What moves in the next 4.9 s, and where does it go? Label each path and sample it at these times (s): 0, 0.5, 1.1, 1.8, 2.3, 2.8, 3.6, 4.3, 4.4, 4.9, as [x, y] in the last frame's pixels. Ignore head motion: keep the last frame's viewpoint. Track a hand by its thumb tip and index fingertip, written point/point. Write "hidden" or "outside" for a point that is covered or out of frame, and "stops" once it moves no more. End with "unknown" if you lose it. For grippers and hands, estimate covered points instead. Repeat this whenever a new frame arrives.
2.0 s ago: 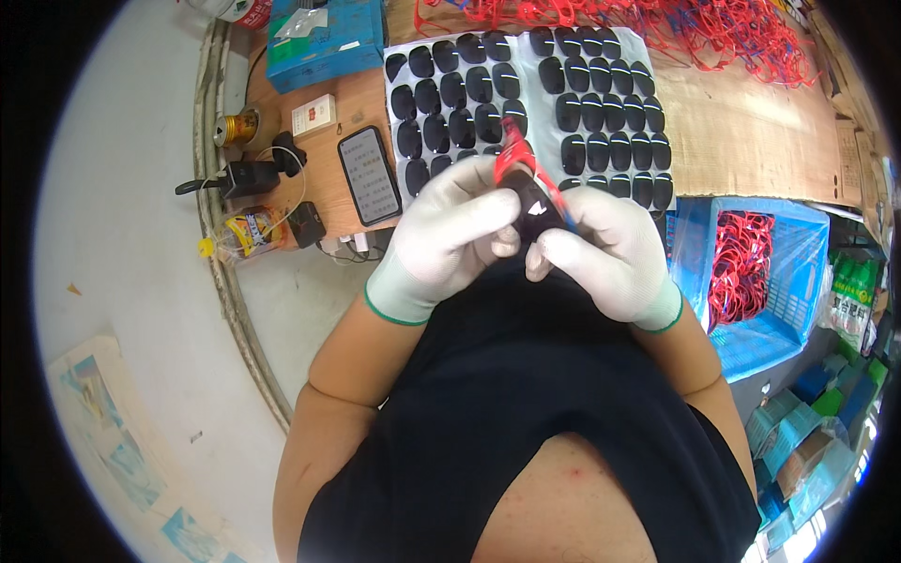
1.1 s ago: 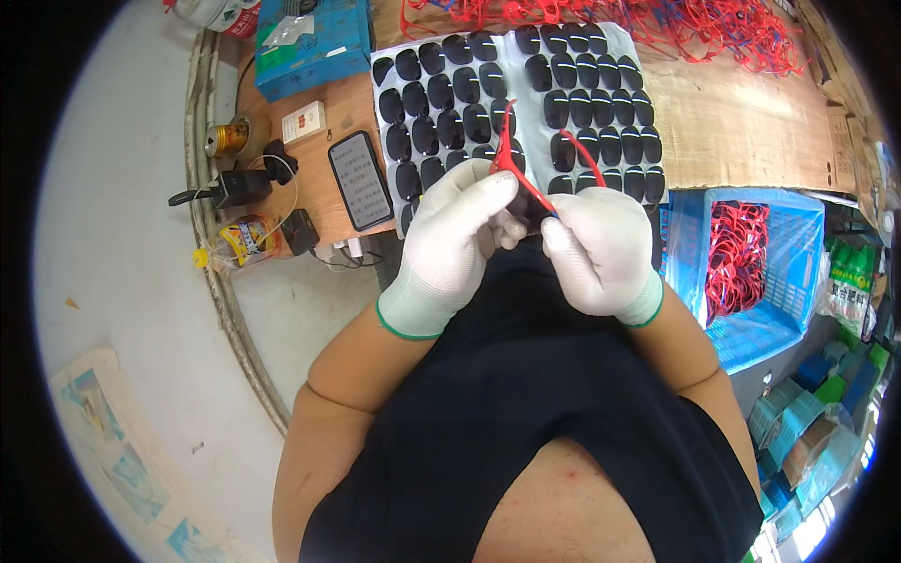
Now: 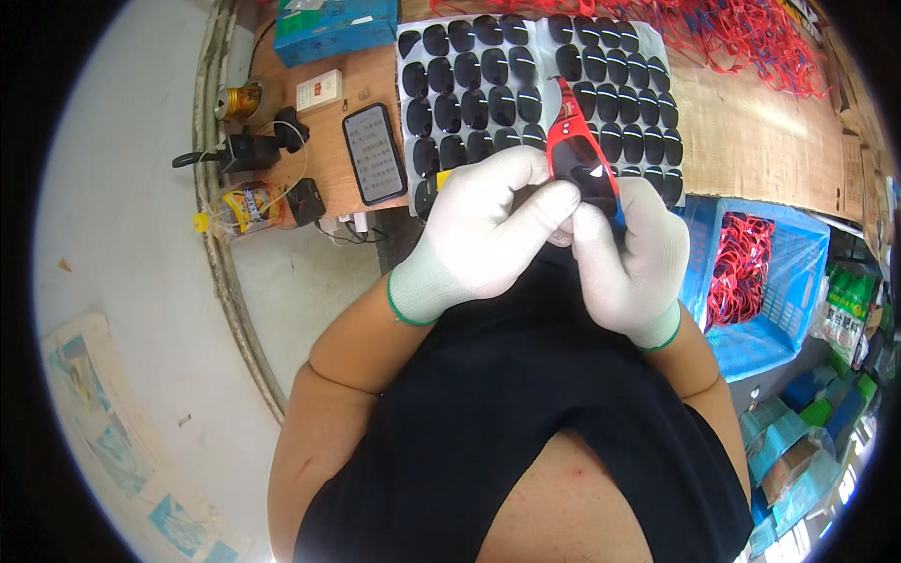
red and blue sunglasses frame: [586, 158] [566, 148] [567, 167] [557, 271] [628, 280] [647, 274] [616, 195] [592, 159] [598, 156] [531, 158]
dark sunglass lens: [581, 170] [561, 157] [572, 210] hidden hidden hidden [552, 147] [569, 156] [569, 153] [543, 182]
left hand: [568, 193]/[571, 195] [541, 180]/[551, 188] [572, 224]/[581, 217] [571, 284]/[583, 251] [572, 257]/[583, 231] [593, 262]/[602, 245] [534, 162]/[549, 130] [528, 183]/[568, 137] [531, 201]/[552, 137] [508, 170]/[538, 166]
right hand: [582, 212]/[591, 196] [568, 198]/[556, 200] [608, 203]/[581, 179] [546, 247]/[536, 220] [559, 253]/[564, 244] [582, 219]/[583, 231] [662, 175]/[628, 143] [573, 185]/[557, 162] [580, 195]/[567, 171] [564, 210]/[546, 214]

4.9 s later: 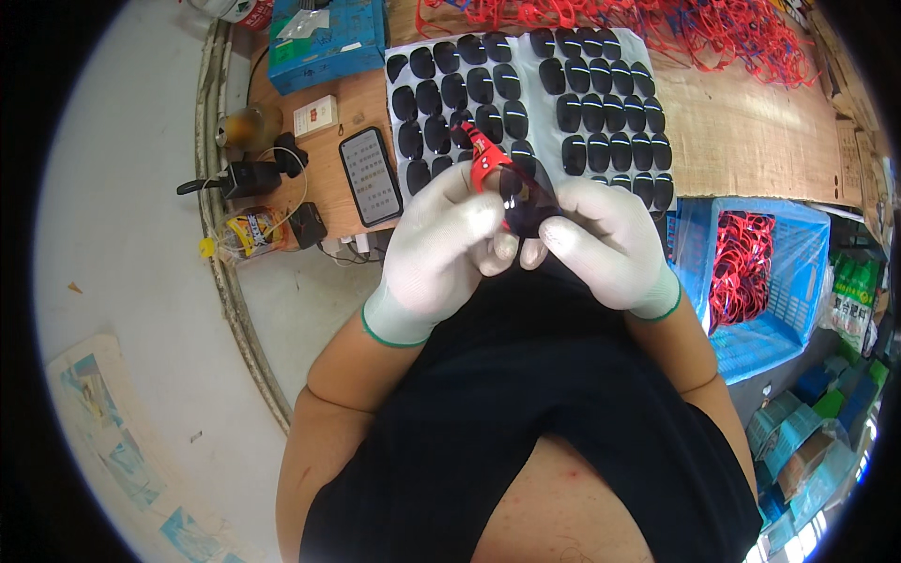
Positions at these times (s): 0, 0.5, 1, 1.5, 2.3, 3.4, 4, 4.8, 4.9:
red and blue sunglasses frame: [512, 176] [526, 184] [527, 187] [539, 200] [527, 189] [524, 195] [548, 194] [593, 122] [589, 130]
dark sunglass lens: [525, 198] [528, 204] [532, 211] [538, 220] [533, 209] [535, 217] [551, 215] [582, 147] [583, 148]
left hand: [489, 189]/[520, 184] [498, 202]/[527, 195] [498, 206]/[518, 195] [506, 204]/[522, 206] [504, 194]/[516, 208] [522, 231]/[510, 231] [537, 245]/[523, 249] [551, 148]/[576, 130] [546, 144]/[566, 137]
right hand: [547, 224]/[532, 228] [560, 212]/[542, 231] [564, 222]/[549, 236] [564, 241]/[564, 236] [553, 229]/[545, 234] [554, 240]/[555, 249] [553, 262]/[559, 239] [603, 199]/[605, 193] [605, 189]/[596, 200]

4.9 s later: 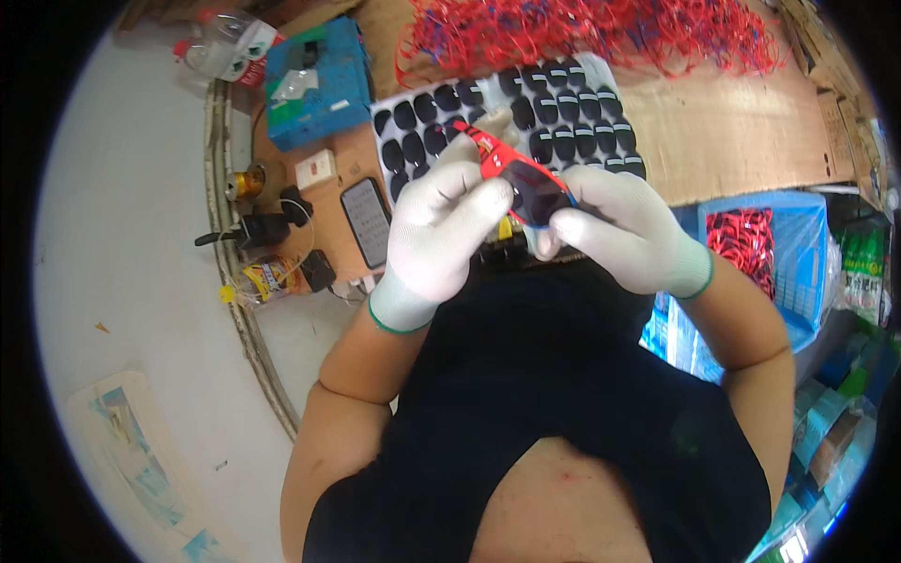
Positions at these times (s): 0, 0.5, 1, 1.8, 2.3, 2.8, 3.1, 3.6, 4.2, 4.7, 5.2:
red and blue sunglasses frame: [532, 177] [553, 178] [577, 186] [675, 142] [676, 154] stops
dark sunglass lens: [535, 191] [545, 181] [565, 194] hidden hidden hidden hidden hidden hidden hidden hidden
red and blue sunglasses frame: hidden hidden hidden hidden [428, 58] [443, 85] [541, 162] [561, 236] [558, 237] [562, 232] [551, 227]
dark sunglass lens: [574, 73] [574, 73] [574, 73] [574, 73] [576, 76] [605, 102] [565, 171] [574, 244] [559, 255] [566, 243] [551, 240]
left hand: [500, 194]/[522, 183] [531, 198]/[540, 190] [558, 218]/[559, 224] [422, 86]/[419, 83] [417, 89]/[424, 76] [438, 136]/[435, 127] [534, 199]/[542, 184] [557, 280]/[556, 268] [532, 262]/[543, 281] [550, 264]/[556, 264] [533, 265]/[547, 230]
right hand: [558, 225]/[554, 235] [563, 207]/[552, 222] [573, 229]/[578, 213] [674, 168]/[671, 151] [579, 81]/[580, 63] [610, 116]/[603, 89] [567, 186]/[574, 145] [594, 231]/[566, 245] [598, 240]/[557, 256] [584, 211]/[567, 236] [565, 254]/[552, 247]

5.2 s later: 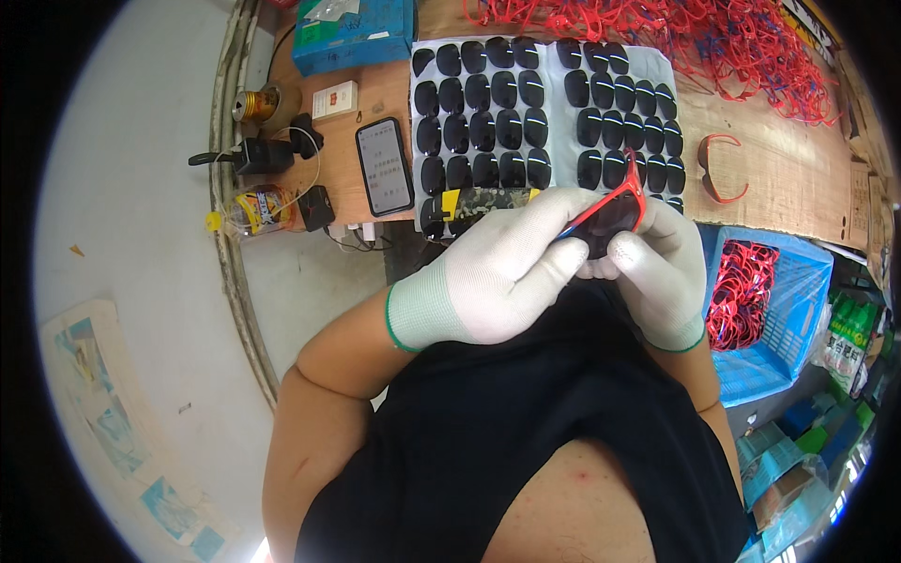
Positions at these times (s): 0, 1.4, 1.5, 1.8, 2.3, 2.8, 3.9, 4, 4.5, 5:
red and blue sunglasses frame: [605, 211] [570, 195] [586, 171] [646, 180] [608, 185] [601, 202] [581, 190] [581, 193] [580, 198] [591, 192]
dark sunglass lens: [608, 225] [589, 243] [601, 230] [627, 248] [610, 241] [581, 250] hidden hidden hidden hidden
dark sunglass lens: [449, 59] hidden hidden [446, 57] [569, 192] [561, 179] [580, 208] [581, 210] [587, 217] [588, 207]
left hand: [582, 248]/[599, 213] [516, 138]/[506, 108] [484, 88]/[465, 60] [449, 67]/[426, 41] [552, 187]/[548, 171] [524, 166]/[535, 162] [551, 189]/[560, 194] [555, 192]/[559, 194] [562, 213]/[564, 205] [570, 224]/[555, 229]
right hand: [614, 244]/[597, 232] [613, 260]/[609, 230] [617, 252]/[609, 217] [629, 253]/[638, 171] [615, 234]/[602, 179] [608, 259]/[576, 168] [597, 235]/[580, 238] [598, 235]/[583, 238] [591, 251]/[590, 244] [584, 240]/[591, 218]

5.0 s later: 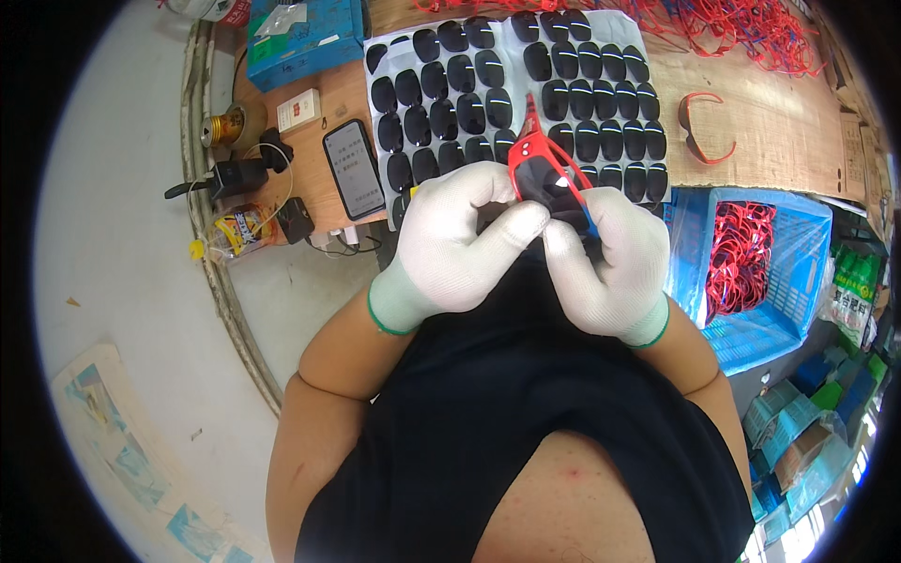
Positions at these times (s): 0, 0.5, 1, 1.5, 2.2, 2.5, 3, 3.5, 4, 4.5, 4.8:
red and blue sunglasses frame: [553, 172] [539, 146] [529, 213] [568, 231] [589, 205] [553, 157] [540, 156] [557, 155] [578, 217] [592, 222] [724, 111]
dark sunglass lens: hidden hidden hidden hidden [607, 213] [560, 170] [540, 166] [552, 167] [568, 230] hidden hidden
dark sunglass lens: [549, 189] [534, 155] hidden hidden hidden hidden hidden hidden hidden hidden hidden
left hand: [534, 210]/[520, 216] [523, 182]/[530, 184] [540, 258]/[529, 126] [569, 273]/[578, 231] [566, 228]/[575, 200] [518, 204]/[539, 189] [528, 202]/[536, 179] [536, 205]/[543, 146] [543, 254]/[560, 211] [576, 201]/[574, 162] [484, 186]/[484, 137]
right hand: [552, 224]/[557, 200] [544, 194]/[545, 194] [540, 232]/[543, 218] [569, 190]/[567, 135] [552, 264]/[624, 141] [581, 172]/[567, 175] [556, 188]/[544, 196] [564, 195]/[547, 211] [589, 237]/[602, 191] [590, 273]/[578, 238] [685, 119]/[700, 121]

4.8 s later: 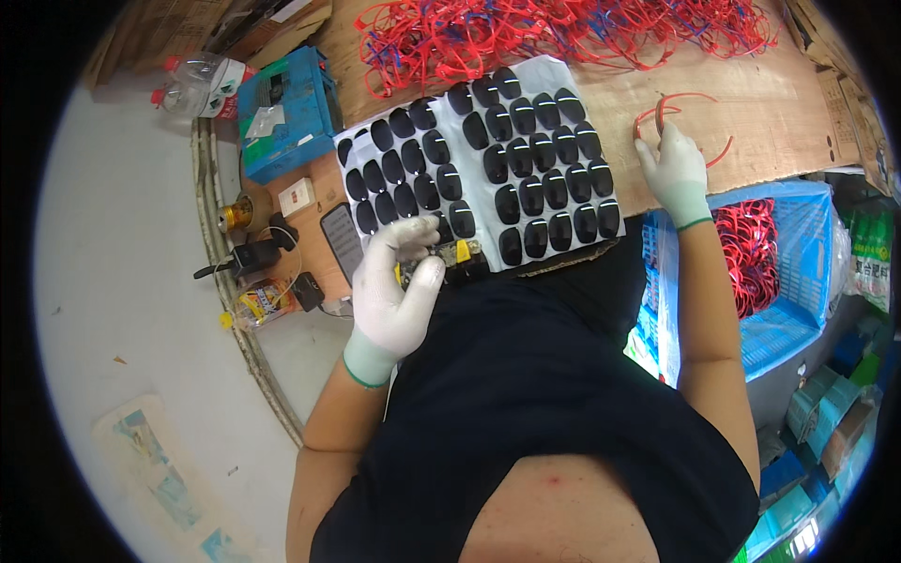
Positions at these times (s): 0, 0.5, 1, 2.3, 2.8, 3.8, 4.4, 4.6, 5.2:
red and blue sunglasses frame: [672, 124] [631, 131] [639, 125] [629, 140] stops
red and blue sunglasses frame: hidden hidden [371, 70] [407, 247] [463, 253] [465, 245] [474, 233] [477, 226] [464, 227]
dark sunglass lens: [507, 83] [507, 83] [507, 83] [539, 164] [481, 260] [474, 256] [493, 253] [488, 239] [480, 249]
left hand: [426, 265]/[419, 225] [382, 166]/[388, 149] [353, 57]/[363, 67] [416, 279]/[425, 232] [466, 293]/[476, 287] [460, 291]/[472, 249] [477, 286]/[465, 247] [476, 280]/[479, 229] [463, 283]/[452, 235]
right hand: [638, 143]/[655, 140] [612, 145]/[627, 147] [622, 148]/[637, 140] [530, 175]/[523, 145] [497, 247]/[476, 236] [485, 269]/[489, 278] [491, 263]/[489, 278] [496, 249]/[498, 269] [476, 262]/[492, 277]

